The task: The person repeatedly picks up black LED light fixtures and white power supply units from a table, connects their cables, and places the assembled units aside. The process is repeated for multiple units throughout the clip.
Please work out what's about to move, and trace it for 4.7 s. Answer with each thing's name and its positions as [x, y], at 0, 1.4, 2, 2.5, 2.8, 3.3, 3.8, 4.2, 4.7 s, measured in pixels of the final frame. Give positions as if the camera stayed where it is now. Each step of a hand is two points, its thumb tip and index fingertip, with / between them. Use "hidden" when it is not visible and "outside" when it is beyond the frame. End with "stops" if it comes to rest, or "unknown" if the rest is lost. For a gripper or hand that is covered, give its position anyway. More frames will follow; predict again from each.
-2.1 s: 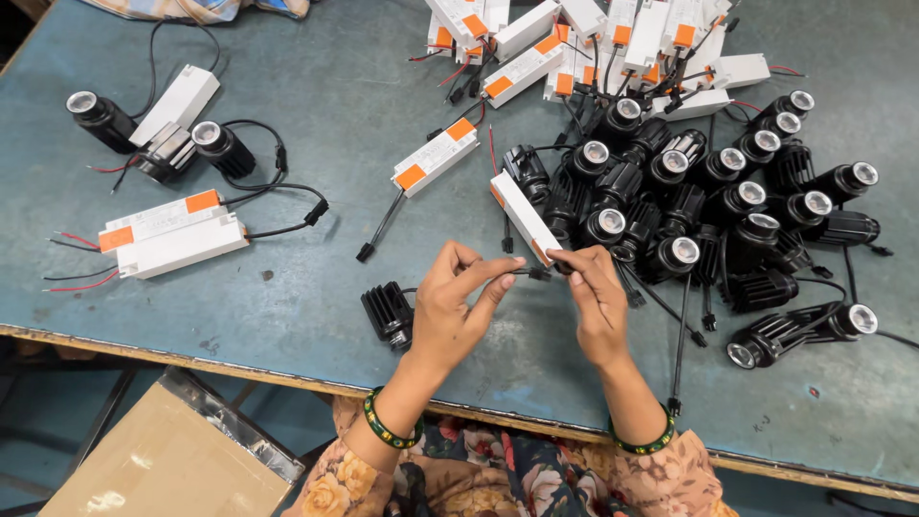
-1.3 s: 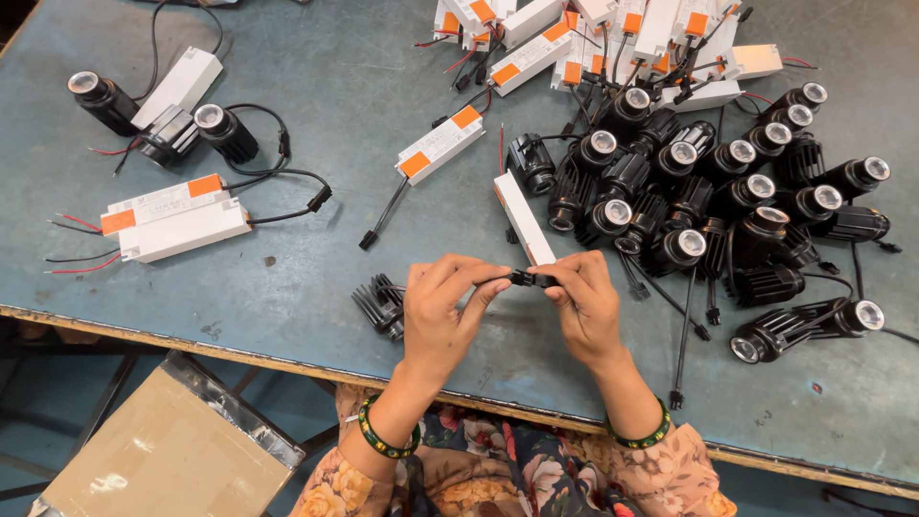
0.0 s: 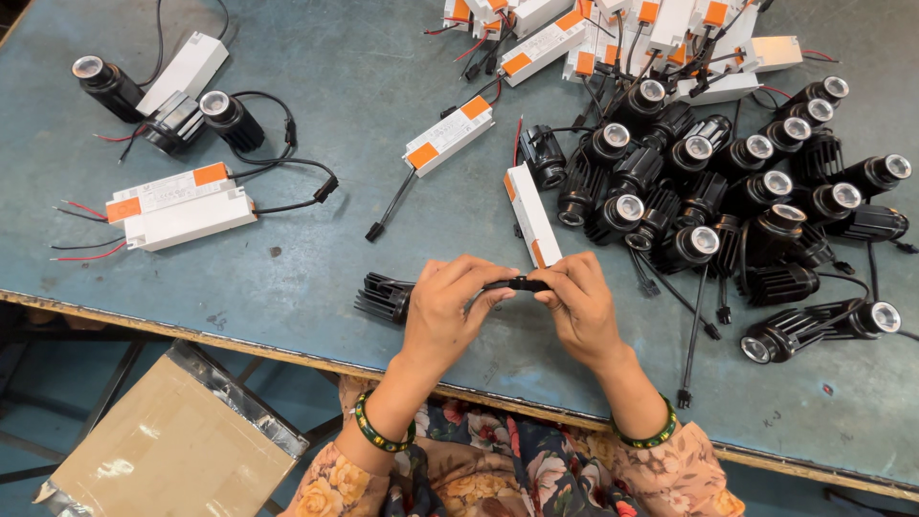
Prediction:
black LED light fixture: [383, 299] [389, 308] [371, 318] [384, 328] [295, 275] [256, 199] [223, 160] stops
white and orange power supply: [531, 217] [526, 225] [529, 222] [525, 210] [455, 257] [435, 263] [435, 263] [435, 263] [449, 246]
left hand: [511, 292]/[510, 273] [423, 297]/[396, 254] [396, 306]/[385, 275] [400, 355]/[388, 303] [330, 279]/[282, 255] [286, 202]/[234, 183] [279, 209]/[242, 186] [407, 384]/[404, 331] [439, 274]/[435, 242]
right hand: [532, 292]/[532, 276] [557, 257]/[563, 236] [554, 231]/[556, 212] [540, 252]/[544, 209] [504, 287]/[500, 244] [516, 264]/[514, 248] [514, 269]/[510, 253] [530, 273]/[525, 257] [577, 330]/[570, 317]

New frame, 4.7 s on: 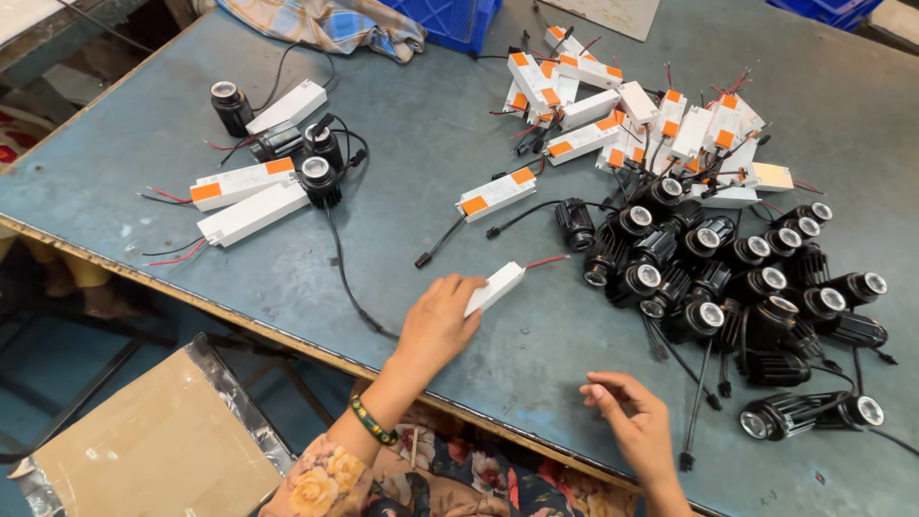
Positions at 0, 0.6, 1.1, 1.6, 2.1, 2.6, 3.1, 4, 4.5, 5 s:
white and orange power supply: [492, 290] [339, 210] [340, 226] stops
white and orange power supply: [497, 194] [497, 194] [497, 194] [493, 250] [480, 258] [473, 252] [479, 257] [472, 247] [465, 250] [465, 250]
black LED light fixture: [576, 224] [576, 224] [576, 224] [576, 224] [576, 224] [576, 224] [580, 243] [575, 234] stops
left hand: [482, 312]/[483, 283] [332, 237]/[334, 218] [454, 278]/[455, 264] [487, 353]/[516, 349] [477, 337]/[472, 330] [471, 321]/[471, 304] [476, 312]/[476, 300] [515, 323]/[515, 305] [515, 324]/[512, 310] [508, 328]/[506, 314]
right hand: [596, 391]/[590, 377] [576, 385]/[574, 374] [581, 385]/[577, 377] [577, 364]/[573, 356] [532, 257]/[513, 240] [522, 255]/[508, 240] [539, 290]/[534, 267] [542, 326]/[544, 304] [542, 331]/[542, 309] [539, 330]/[536, 313]

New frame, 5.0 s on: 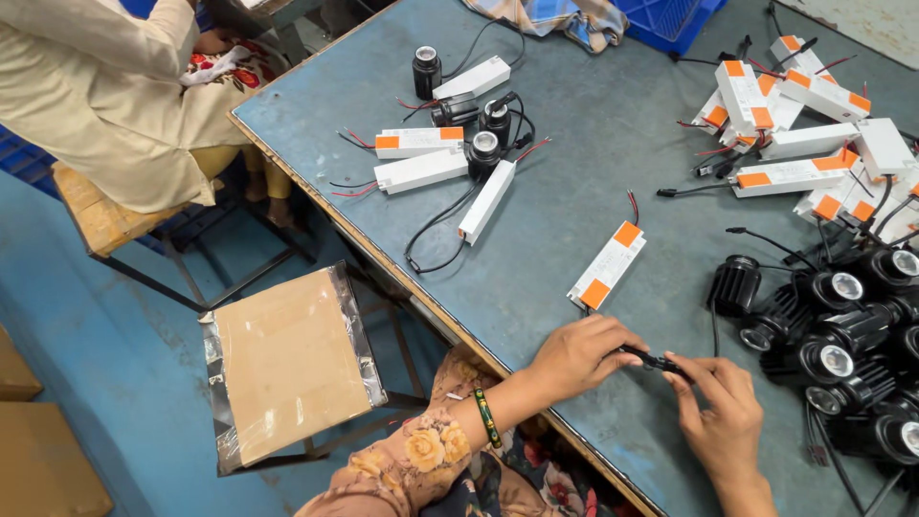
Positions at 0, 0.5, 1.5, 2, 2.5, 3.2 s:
black LED light fixture: [734, 286] [734, 286] [734, 286] [734, 286] [734, 286] [723, 267]
left hand: [637, 364]/[639, 349] [636, 365]/[634, 349] [642, 363]/[640, 348] [646, 361]/[649, 346] [648, 364]/[649, 343] [747, 289]/[717, 247]

